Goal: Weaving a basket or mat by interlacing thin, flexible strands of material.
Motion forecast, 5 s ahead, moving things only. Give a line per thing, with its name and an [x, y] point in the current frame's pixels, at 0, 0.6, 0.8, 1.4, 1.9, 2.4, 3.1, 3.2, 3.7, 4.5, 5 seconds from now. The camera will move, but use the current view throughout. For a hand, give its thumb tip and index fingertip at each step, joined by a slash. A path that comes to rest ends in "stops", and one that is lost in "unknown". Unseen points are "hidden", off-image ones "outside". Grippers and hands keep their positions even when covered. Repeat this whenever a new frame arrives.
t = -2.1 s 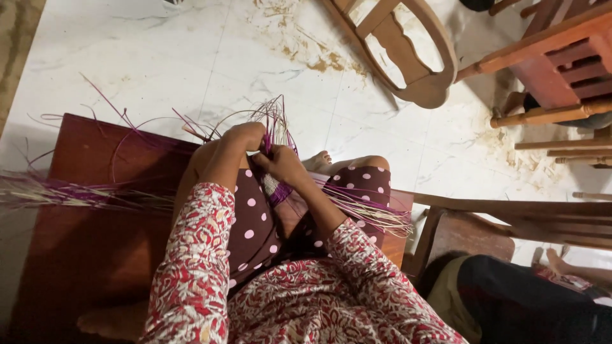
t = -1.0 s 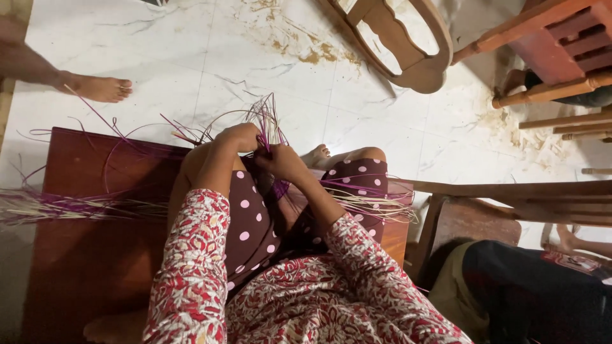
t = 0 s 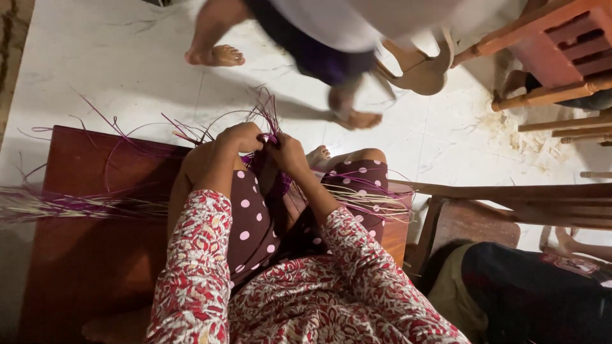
right hand: [267, 148]/[273, 148] [263, 146]/[272, 147] [257, 162]/[266, 164] [257, 158]/[272, 153] [265, 142]/[267, 146] [262, 155]/[270, 156] [265, 142]/[269, 148] [264, 142]/[268, 142] [260, 158]/[269, 160] [272, 146]/[277, 143] [274, 149]/[281, 151]

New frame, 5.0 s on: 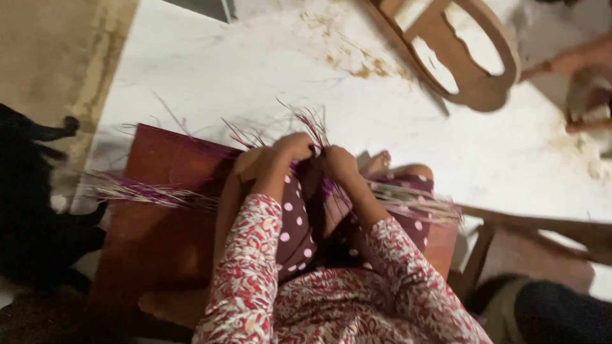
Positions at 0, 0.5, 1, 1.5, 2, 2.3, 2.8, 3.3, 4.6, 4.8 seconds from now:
right hand: [319, 155]/[325, 158] [322, 168]/[327, 172] [322, 160]/[328, 159] [320, 171]/[326, 173] [314, 164]/[318, 161] [318, 171]/[320, 174] [320, 160]/[323, 160] [318, 151]/[321, 151] [311, 148]/[314, 150] [311, 151]/[316, 151]

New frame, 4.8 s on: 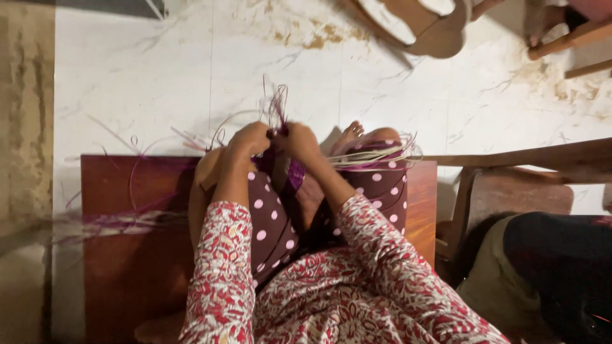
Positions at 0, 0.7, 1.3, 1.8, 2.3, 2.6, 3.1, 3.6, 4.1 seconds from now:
right hand: [273, 139]/[279, 138] [279, 150]/[285, 144] [272, 140]/[276, 140] [272, 139]/[277, 133] [279, 142]/[285, 136] [280, 134]/[284, 130] [279, 139]/[283, 138] [282, 150]/[291, 150] [284, 147]/[289, 142]

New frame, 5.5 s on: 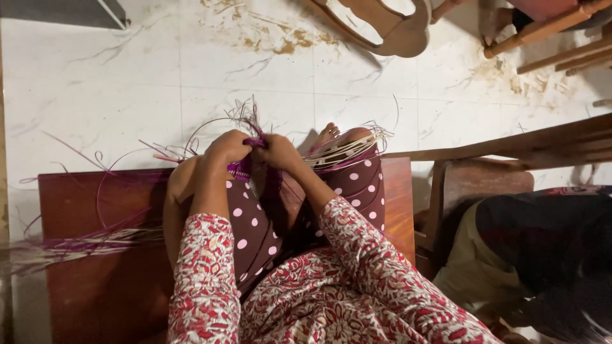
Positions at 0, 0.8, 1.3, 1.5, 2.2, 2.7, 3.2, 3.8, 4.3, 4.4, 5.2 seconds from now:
left hand: [250, 149]/[252, 150] [244, 149]/[246, 150] [248, 149]/[251, 149] [244, 152]/[247, 151] [250, 151]/[250, 150] [258, 141]/[253, 145] [250, 130]/[252, 128] [228, 105]/[230, 102] [168, 40]/[167, 51] [170, 32]/[159, 34] [248, 139]/[242, 132]
right hand: [254, 154]/[258, 149] [249, 147]/[254, 145] [253, 152]/[255, 145] [249, 159]/[257, 157] [249, 149]/[253, 149] [242, 139]/[242, 134] [264, 174]/[264, 166] [314, 222]/[307, 218] [363, 239]/[364, 244] [369, 230]/[377, 246] [267, 157]/[268, 143]

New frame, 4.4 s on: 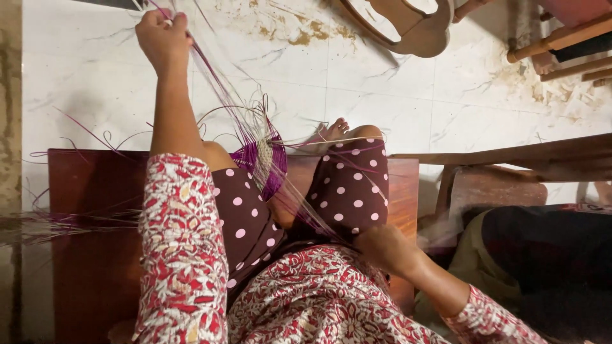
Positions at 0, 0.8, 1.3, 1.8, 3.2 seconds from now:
left hand: [181, 18]/[170, 20] [253, 132]/[247, 124] [262, 143]/[251, 133] [263, 140]/[256, 134] [262, 139]/[258, 143]
right hand: [368, 233]/[374, 249] [271, 151]/[273, 137] [261, 128]/[267, 127] [259, 133]/[267, 132] [264, 143]/[268, 141]

